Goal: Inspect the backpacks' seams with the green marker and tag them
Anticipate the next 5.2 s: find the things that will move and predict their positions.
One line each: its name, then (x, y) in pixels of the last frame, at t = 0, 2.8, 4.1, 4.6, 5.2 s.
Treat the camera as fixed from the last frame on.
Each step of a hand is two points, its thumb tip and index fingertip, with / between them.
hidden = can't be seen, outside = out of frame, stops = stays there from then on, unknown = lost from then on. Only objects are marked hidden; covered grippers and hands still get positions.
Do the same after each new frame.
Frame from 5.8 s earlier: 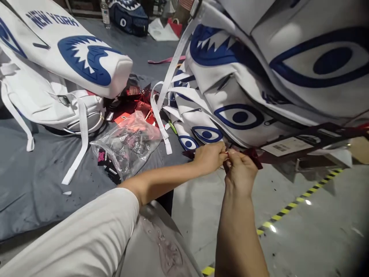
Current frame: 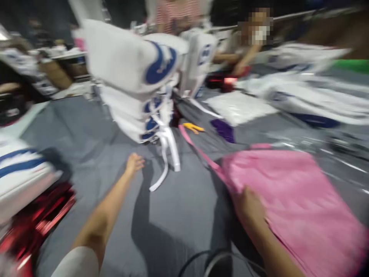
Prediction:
pink backpack: (291, 204) outside outside outside outside
left hand: (137, 155)/(138, 156) outside outside outside outside
right hand: (227, 188)/(233, 182) outside outside outside outside

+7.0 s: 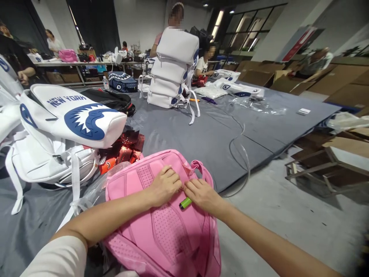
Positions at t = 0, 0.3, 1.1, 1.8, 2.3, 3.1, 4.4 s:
pink backpack: (164, 215) (163, 219) (162, 200) (162, 195) (164, 191) (174, 206) (146, 235)
green marker: (186, 203) (172, 181) (223, 200) (216, 196) (211, 186) hidden (162, 240)
left hand: (179, 184)/(178, 187) (164, 166)/(158, 153) (189, 192)/(185, 188) (188, 193)/(187, 194) (186, 191)/(186, 192) (188, 188)/(184, 186) (143, 199)/(162, 169)
right hand: (186, 189)/(185, 190) (174, 167)/(169, 170) (206, 189)/(204, 195) (200, 188)/(200, 195) (194, 181)/(204, 194) unknown

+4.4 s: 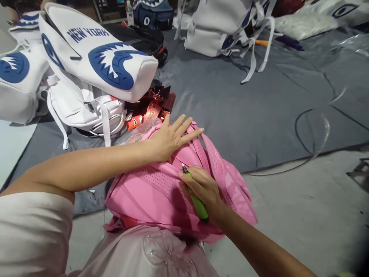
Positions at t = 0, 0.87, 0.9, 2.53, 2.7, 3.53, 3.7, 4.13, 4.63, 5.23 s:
pink backpack: (173, 189) (173, 186) (173, 185) (176, 177) (176, 177) (178, 179) (174, 182) (170, 193) (180, 190) (175, 176)
green marker: (196, 199) (185, 152) (185, 152) hidden (192, 162) (190, 162) (189, 161) (179, 177) (181, 176) (163, 160)
left hand: (171, 159)/(201, 132) (174, 154)/(191, 128) (174, 153)/(191, 128) (174, 149)/(180, 124) (173, 148)/(180, 124) (171, 148)/(179, 124) (168, 149)/(179, 124) (153, 151)/(167, 124) (143, 149)/(156, 119) (146, 153)/(157, 119)
right hand: (184, 183)/(175, 176) (187, 150)/(186, 135) (187, 150)/(187, 135) unknown

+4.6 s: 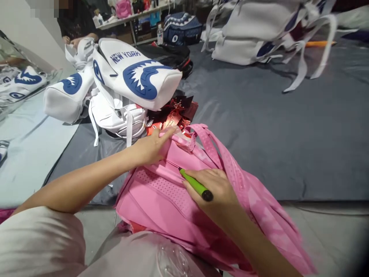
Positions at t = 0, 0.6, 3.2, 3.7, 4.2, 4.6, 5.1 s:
pink backpack: (193, 200) (189, 185) (189, 234) (140, 224) (137, 219) (142, 215) (130, 219)
green marker: (195, 185) (178, 166) hidden hidden (186, 138) (182, 141) (173, 145)
clear plastic bag of tags: (153, 140) (153, 140) (153, 140) (184, 137) (213, 133) stops
left hand: (160, 154)/(174, 127) (162, 158)/(176, 126) (133, 221)/(168, 192) (90, 205)/(92, 186) (94, 198)/(97, 179) (94, 196)/(99, 177) (104, 189)/(109, 165)
right hand: (186, 178)/(184, 174) (172, 163)/(167, 162) unknown

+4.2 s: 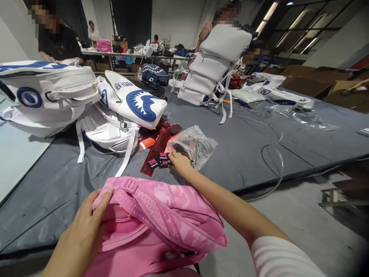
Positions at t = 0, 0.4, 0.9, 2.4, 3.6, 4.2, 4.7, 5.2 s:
pink backpack: (153, 227) (156, 223) (146, 229) (141, 249) (133, 231) (135, 231) (156, 227) outside
green marker: (175, 152) (175, 153) (176, 155) (177, 166) hidden (169, 194) (220, 220) hidden
left hand: (99, 217)/(109, 191) (99, 215)/(111, 189) (112, 204)/(118, 177) (130, 199)/(128, 200) (104, 234)/(86, 212) (103, 229)/(78, 205) unknown
right hand: (172, 161)/(171, 157) (156, 168)/(155, 161) (170, 151)/(162, 151) (165, 168)/(167, 171) unknown

